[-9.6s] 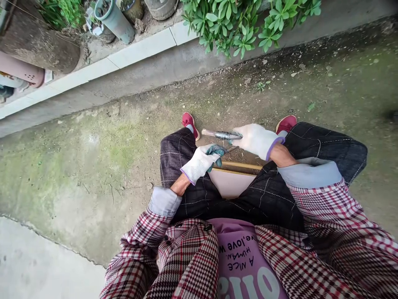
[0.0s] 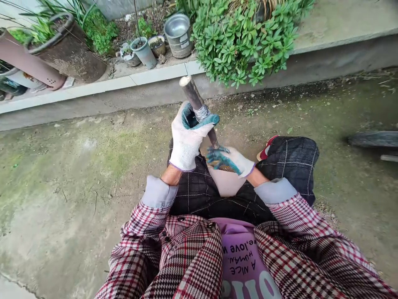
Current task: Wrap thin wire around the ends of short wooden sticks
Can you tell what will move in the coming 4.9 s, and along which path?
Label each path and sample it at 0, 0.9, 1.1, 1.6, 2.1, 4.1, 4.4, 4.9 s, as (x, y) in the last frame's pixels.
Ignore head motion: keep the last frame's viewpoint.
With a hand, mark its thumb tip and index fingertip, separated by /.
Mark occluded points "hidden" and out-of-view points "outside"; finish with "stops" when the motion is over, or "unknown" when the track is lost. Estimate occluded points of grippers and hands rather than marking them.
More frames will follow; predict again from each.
short wooden stick wrapped with wire: (201, 112) (181, 147) (186, 143) (208, 152) (226, 181) (220, 163) (207, 164) (221, 164)
left hand: (217, 117)/(204, 114) (190, 134)/(183, 133) (199, 147)/(194, 142) (217, 162)/(215, 152) (231, 193)/(228, 188) (222, 171)/(219, 169) (214, 166)/(218, 163) (224, 173)/(223, 168)
right hand: (215, 152)/(210, 150) (247, 140)/(245, 138) (243, 141)/(241, 132) (234, 183)/(227, 182) (241, 168)/(240, 168) (231, 177)/(230, 178) (237, 178)/(233, 180) (232, 181)/(228, 182)

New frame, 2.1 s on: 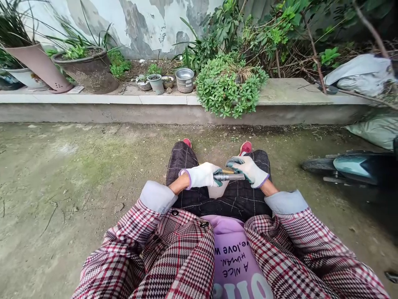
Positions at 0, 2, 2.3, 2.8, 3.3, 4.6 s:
short wooden stick wrapped with wire: (218, 176) (213, 163) (201, 166) (213, 165) (214, 178) (210, 161)
left hand: (221, 186)/(219, 182) (214, 169)/(212, 168) (207, 168)/(210, 167) (216, 172)/(214, 169) (213, 179)/(215, 178) (215, 170)/(213, 169)
right hand: (229, 164)/(228, 166) (222, 173)/(220, 176) (226, 175)/(223, 178) (222, 177)/(218, 179) (228, 171)/(226, 173) (223, 174)/(221, 176)

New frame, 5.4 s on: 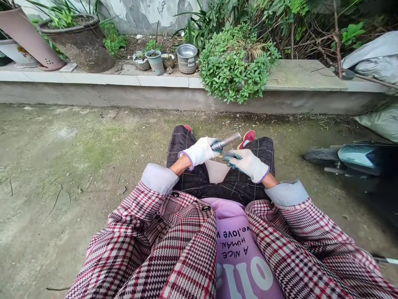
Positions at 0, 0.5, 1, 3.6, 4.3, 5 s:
short wooden stick wrapped with wire: (215, 147) (210, 158) hidden (218, 160) (210, 159) (206, 152)
left hand: (218, 154)/(217, 152) (211, 160)/(212, 161) unknown

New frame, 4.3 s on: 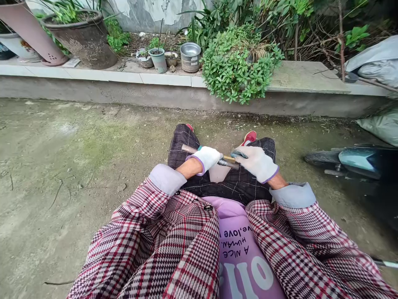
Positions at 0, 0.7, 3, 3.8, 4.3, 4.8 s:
short wooden stick wrapped with wire: (211, 158) (208, 151) hidden (215, 163) (210, 152) (220, 161)
right hand: (235, 157)/(231, 157) (227, 164)/(222, 165) (233, 156)/(229, 158) (236, 156)/(231, 156) (225, 165)/(222, 166) (233, 156)/(230, 158)

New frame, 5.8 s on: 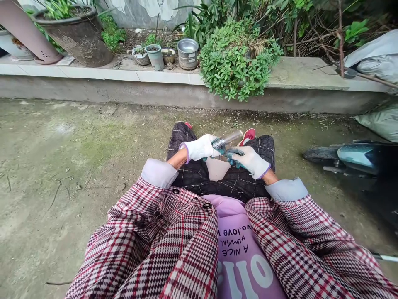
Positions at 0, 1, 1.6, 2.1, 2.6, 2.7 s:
short wooden stick wrapped with wire: (215, 145) (200, 145) (219, 154) (205, 132) (200, 145) (208, 154)
left hand: (220, 154)/(218, 153) (204, 148)/(207, 146) (218, 153)/(221, 153) (212, 136)/(209, 137) (205, 145)/(206, 145) (211, 155)/(212, 157)
right hand: (230, 155)/(225, 157) (229, 160)/(225, 160) (236, 151)/(233, 153) (229, 158)/(225, 159) (226, 162)/(222, 162) (234, 155)/(230, 155)

